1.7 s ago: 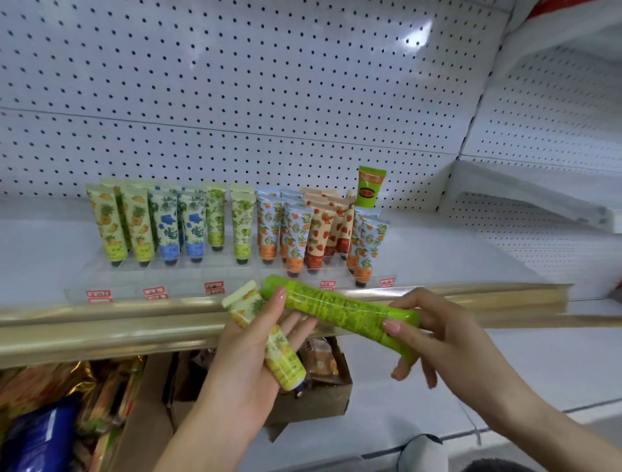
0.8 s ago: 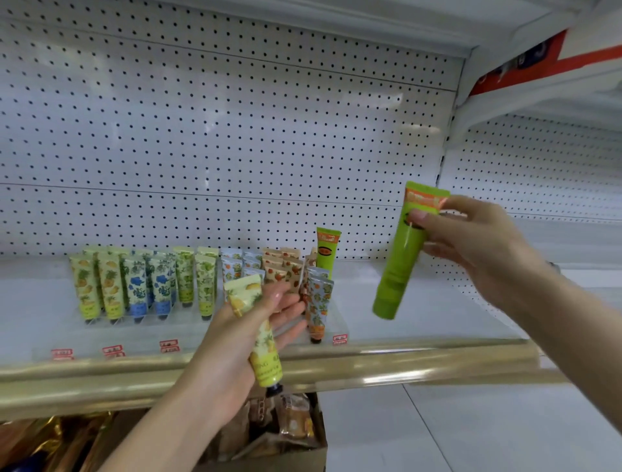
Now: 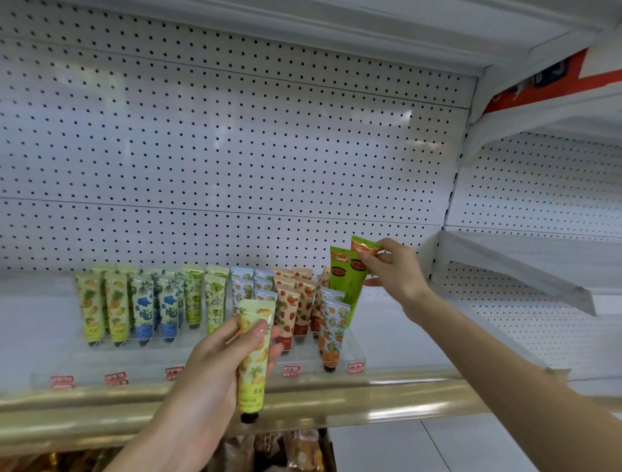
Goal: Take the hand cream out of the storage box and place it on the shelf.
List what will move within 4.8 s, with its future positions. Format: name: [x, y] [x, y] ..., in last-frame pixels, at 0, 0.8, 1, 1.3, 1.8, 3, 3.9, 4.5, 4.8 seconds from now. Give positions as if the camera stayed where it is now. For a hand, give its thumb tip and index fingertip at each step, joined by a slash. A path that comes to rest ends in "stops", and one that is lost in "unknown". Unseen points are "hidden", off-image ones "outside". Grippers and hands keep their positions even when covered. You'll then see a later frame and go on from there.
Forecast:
large lime-green tube: [357, 277] [346, 280] [345, 280] [345, 281] [339, 283] hidden hidden hidden hidden
yellow pineapple-print tube: [254, 358] [259, 357] [256, 357] [261, 357] [282, 360] [148, 341] [119, 305] [98, 316] [100, 316]
left hand: [267, 328]/[275, 313] [263, 328]/[276, 310] [261, 327]/[272, 309] [263, 328]/[274, 311] [288, 338]/[295, 325] [106, 378]/[99, 362] [30, 404]/[43, 358] [35, 404]/[45, 361] [40, 407]/[47, 364]
right hand: [363, 253]/[365, 258] [347, 267]/[352, 268] [345, 264]/[353, 267] [344, 263]/[353, 266] [328, 252]/[329, 260] [102, 317]/[121, 319] [86, 279]/[99, 285] [60, 294]/[70, 300] [61, 295]/[73, 299]

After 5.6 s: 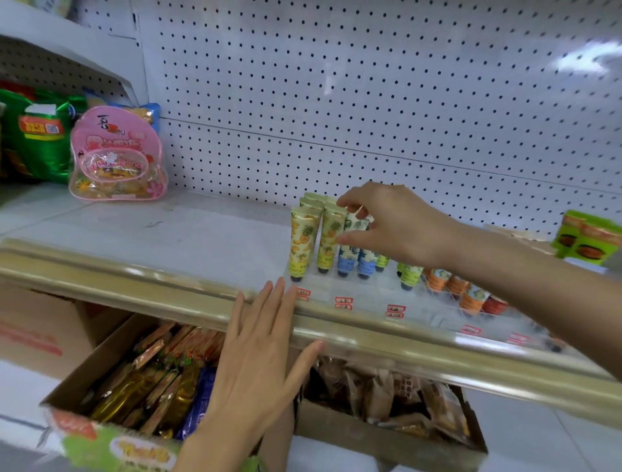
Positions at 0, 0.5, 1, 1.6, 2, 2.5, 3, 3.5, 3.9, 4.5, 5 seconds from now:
left hand: [321, 335]/[293, 289] outside outside outside outside outside outside outside outside outside outside
right hand: [332, 236]/[334, 200] outside/[415, 463] outside outside outside outside outside outside outside outside outside/[497, 466]

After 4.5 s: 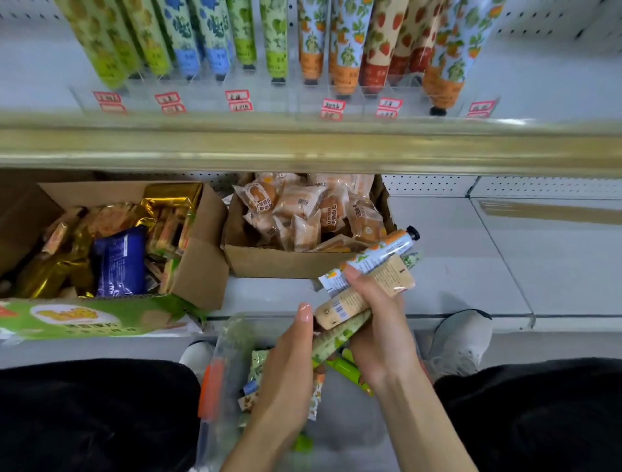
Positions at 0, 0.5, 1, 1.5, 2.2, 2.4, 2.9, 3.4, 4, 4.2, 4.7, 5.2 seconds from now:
blue flower-print tube: [408, 262] [427, 240] [330, 250] [294, 233] [289, 225] [282, 229] [247, 169] outside outside outside [156, 4] outside
beige strawberry-print tube: [363, 294] [378, 279] [314, 308] [290, 293] [290, 284] [281, 285] [250, 247] [43, 3] outside outside [6, 47] [5, 42]
light-blue orange-print tube: [369, 260] [386, 243] [307, 273] [287, 263] [285, 263] [275, 267] [250, 225] [39, 3] outside outside [8, 45] [11, 41]
pale-green fruit-print tube: [339, 338] [298, 327] [267, 270] [253, 251] [247, 258] [242, 261] [204, 216] outside outside outside outside outside
left hand: [302, 305]/[335, 324] [262, 294]/[309, 327] [252, 240]/[308, 264] [255, 240]/[301, 249] [299, 296]/[301, 262] [307, 302]/[303, 268] [274, 268]/[280, 228] [72, 50]/[95, 10] outside/[15, 24] [21, 75]/[33, 41] [47, 89]/[56, 49] [42, 72]/[71, 51]
right hand: [337, 274]/[341, 261] [362, 254]/[361, 239] [289, 284]/[288, 271] [270, 271]/[280, 262] [281, 239]/[287, 249] [277, 249]/[282, 251] [252, 201]/[261, 207] outside/[244, 71] outside outside [190, 14]/[211, 22] [188, 16]/[200, 19]

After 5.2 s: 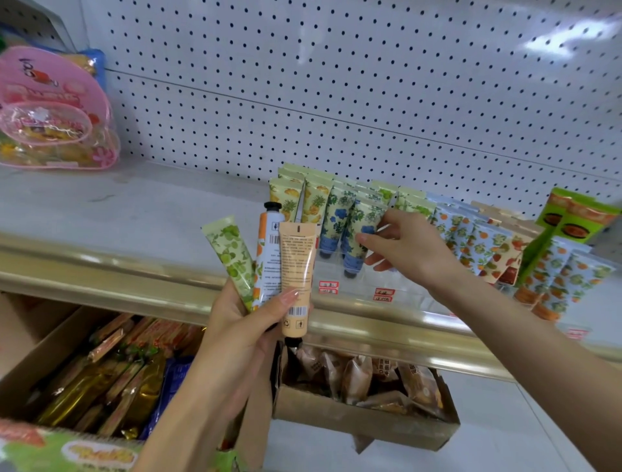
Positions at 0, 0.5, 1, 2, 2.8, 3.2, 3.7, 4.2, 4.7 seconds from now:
beige strawberry-print tube: [296, 280] [310, 284] [365, 300] [388, 259] [352, 211] [352, 209] [400, 194] [527, 245] [549, 258]
light-blue orange-print tube: [269, 258] [281, 261] [333, 273] [283, 271] [283, 268] [278, 267] [292, 268] [416, 286] [437, 286]
pale-green fruit-print tube: [235, 264] [247, 266] [298, 276] [242, 287] [248, 283] [243, 278] [260, 278] [385, 287] [400, 284]
left hand: [301, 294]/[292, 258] [304, 297]/[299, 262] [364, 302]/[351, 275] [281, 290]/[290, 265] [288, 291]/[290, 262] [282, 289]/[282, 262] [295, 292]/[299, 267] [424, 316]/[420, 289] [447, 315]/[434, 290]
right hand: [358, 232]/[370, 238] [381, 232]/[388, 220] [355, 276]/[351, 284] [383, 253]/[378, 244] [351, 197]/[363, 192] [350, 197]/[366, 191] [399, 173]/[411, 167] [526, 226]/[537, 214] [550, 244]/[562, 227]

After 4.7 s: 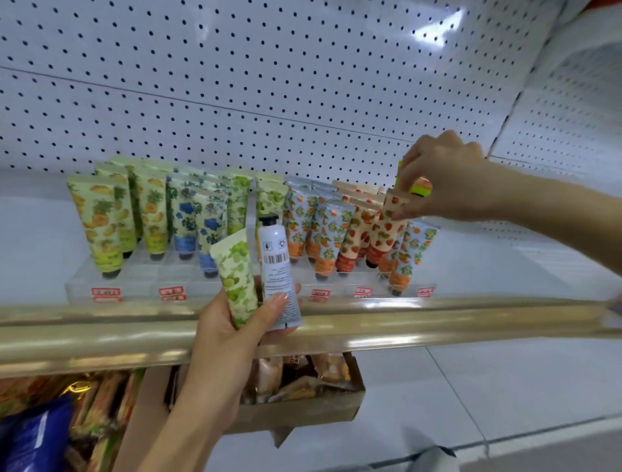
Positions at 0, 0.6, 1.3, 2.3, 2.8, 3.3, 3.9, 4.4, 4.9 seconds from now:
beige strawberry-print tube: [387, 228] [385, 231] [379, 238] [357, 241] stops
light-blue orange-print tube: [278, 273] [278, 275] [278, 275] [268, 282] [271, 258] [315, 231] [303, 228] [304, 237] [301, 239]
pale-green fruit-print tube: [237, 278] [234, 277] [233, 275] [218, 285] [162, 285] [202, 280] [198, 278] [198, 277] [222, 267]
left hand: [282, 303]/[282, 277] [281, 302]/[284, 280] [280, 300]/[283, 278] [273, 307]/[279, 282] [210, 300]/[219, 284] [204, 288]/[220, 299] [196, 284]/[218, 290] [195, 284]/[217, 288] [214, 285]/[234, 274]
right hand: [386, 214]/[396, 198] [381, 214]/[394, 198] [374, 226]/[386, 207] [267, 264]/[259, 274] [253, 248]/[260, 251] [330, 233]/[316, 220] [297, 203]/[308, 186] [295, 212]/[306, 189] [260, 206]/[261, 200]

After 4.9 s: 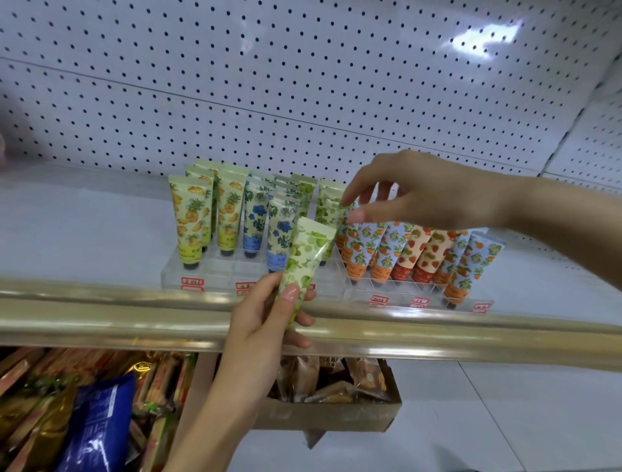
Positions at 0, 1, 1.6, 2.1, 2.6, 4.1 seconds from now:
pale-green fruit-print tube: [302, 267] [312, 200] [306, 212] [304, 221] [307, 223] hidden
left hand: [292, 283]/[309, 274] [305, 302]/[293, 285] [303, 295]/[296, 283] [303, 290]/[299, 284] [326, 304]/[309, 275] outside
right hand: [342, 213]/[337, 207] [313, 174]/[325, 176] [306, 186]/[319, 185] [303, 198]/[318, 197] [322, 207]/[320, 176] outside

